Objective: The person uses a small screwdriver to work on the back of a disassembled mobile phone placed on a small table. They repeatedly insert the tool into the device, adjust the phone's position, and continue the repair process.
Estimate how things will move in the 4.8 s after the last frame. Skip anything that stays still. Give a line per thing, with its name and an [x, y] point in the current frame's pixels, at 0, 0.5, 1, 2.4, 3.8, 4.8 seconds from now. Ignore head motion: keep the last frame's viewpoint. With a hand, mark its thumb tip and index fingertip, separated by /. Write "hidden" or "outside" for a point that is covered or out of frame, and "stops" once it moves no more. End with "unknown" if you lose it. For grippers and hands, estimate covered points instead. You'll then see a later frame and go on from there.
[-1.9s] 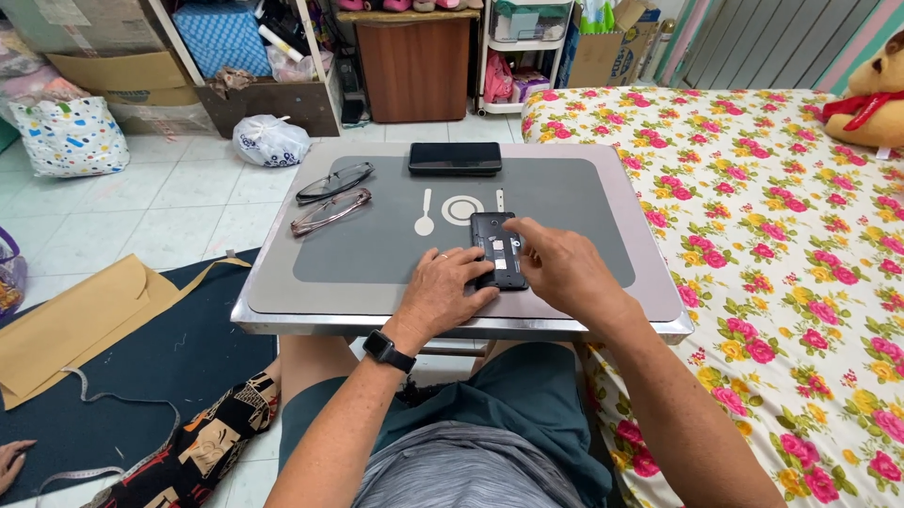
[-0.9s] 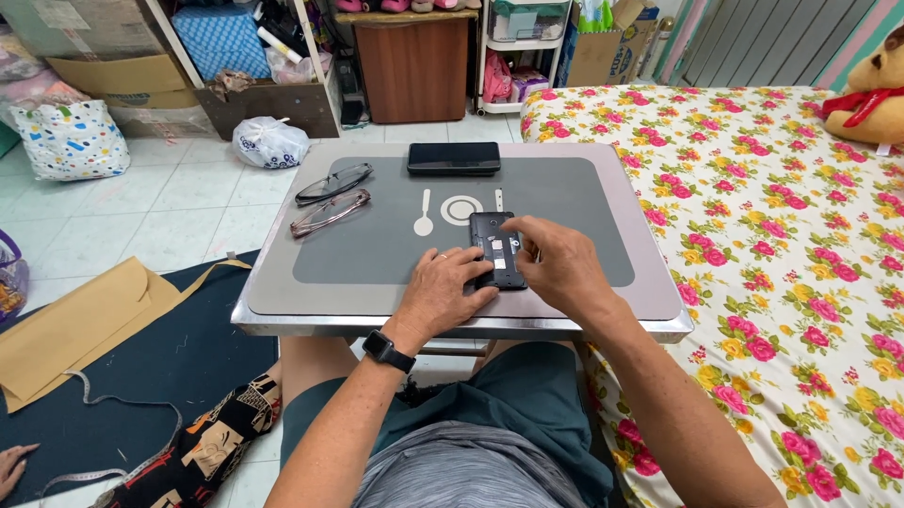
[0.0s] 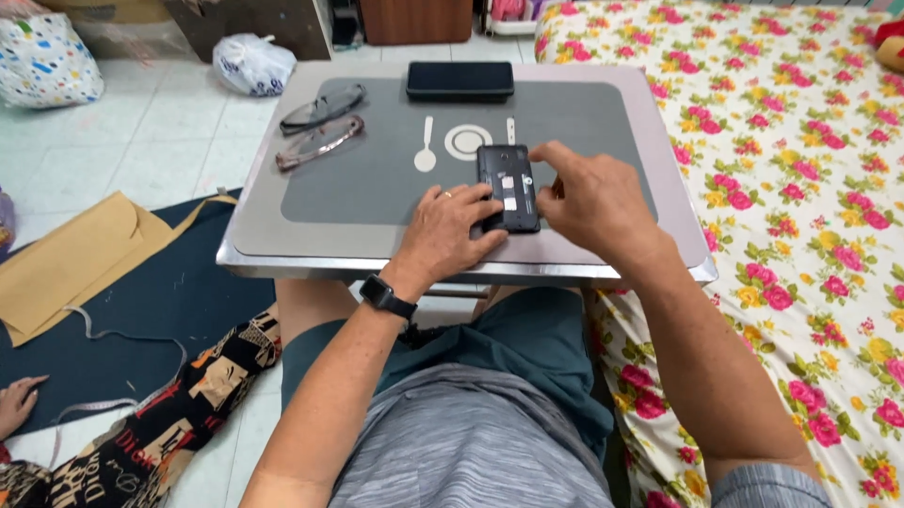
small brass screwdriver: hidden [541, 207] [550, 197] [566, 192] [558, 198] [560, 191]

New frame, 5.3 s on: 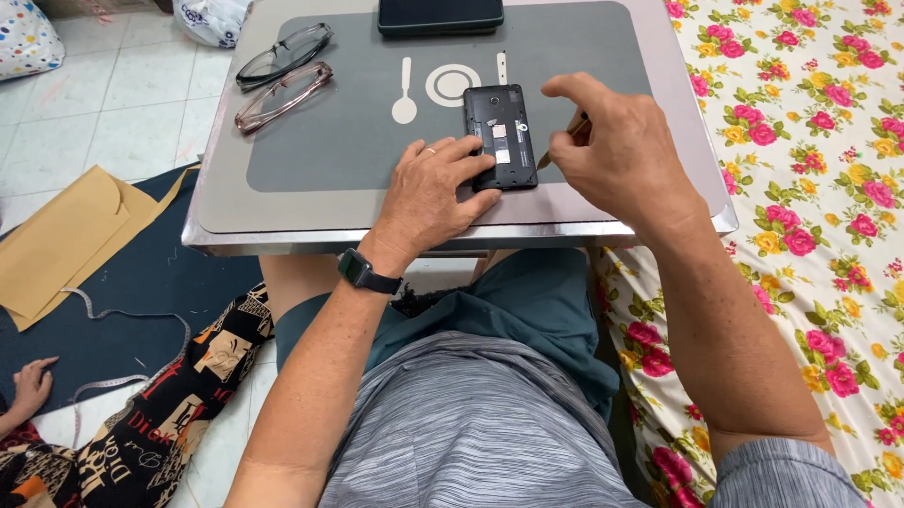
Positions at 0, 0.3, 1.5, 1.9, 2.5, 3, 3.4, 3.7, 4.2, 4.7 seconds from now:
small brass screwdriver: [568, 135] [575, 103] [563, 73] [561, 71] [587, 70] [595, 78] [656, 59] [609, 43] [543, 47] [535, 62]
left hand: [496, 195]/[491, 162] [493, 193]/[492, 162] [486, 95]/[500, 75] [503, 88]/[517, 82] [506, 84]/[514, 86] [427, 118]/[434, 111] [473, 228]/[472, 161] [486, 232]/[491, 174] [486, 229]/[490, 185] [484, 227]/[488, 187]
right hand: [564, 133]/[546, 90] [577, 94]/[566, 51] [574, 64]/[579, 34] [572, 63]/[575, 33] [609, 46]/[599, 36] [622, 51]/[606, 50] [658, 40]/[660, 49] [613, 3]/outside [537, 16]/[525, 14] [526, 33]/[519, 28]

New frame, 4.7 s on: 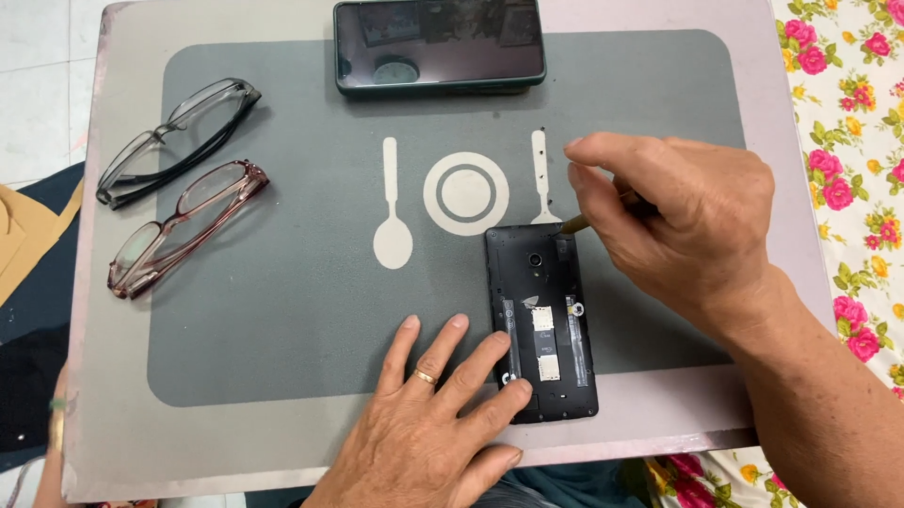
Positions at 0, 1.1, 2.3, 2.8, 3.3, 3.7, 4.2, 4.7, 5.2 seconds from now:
small brass screwdriver: [605, 213] [570, 189] [537, 184] [537, 182] [541, 192] [545, 195] [550, 193] [543, 181] [551, 190]
left hand: [515, 452]/[520, 392] [555, 415]/[547, 333] [581, 469]/[551, 345] [598, 506]/[555, 354] [594, 503]/[559, 355] [587, 484]/[548, 340] [591, 473]/[510, 312] [587, 466]/[533, 334] [578, 453]/[533, 331]
right hand: [589, 152]/[582, 155] [569, 149]/[550, 128] [543, 169]/[526, 109] [539, 150]/[527, 122] [548, 163]/[530, 113] [554, 161]/[535, 113] [565, 168]/[549, 111] [549, 152]/[539, 114] [558, 170]/[540, 127]

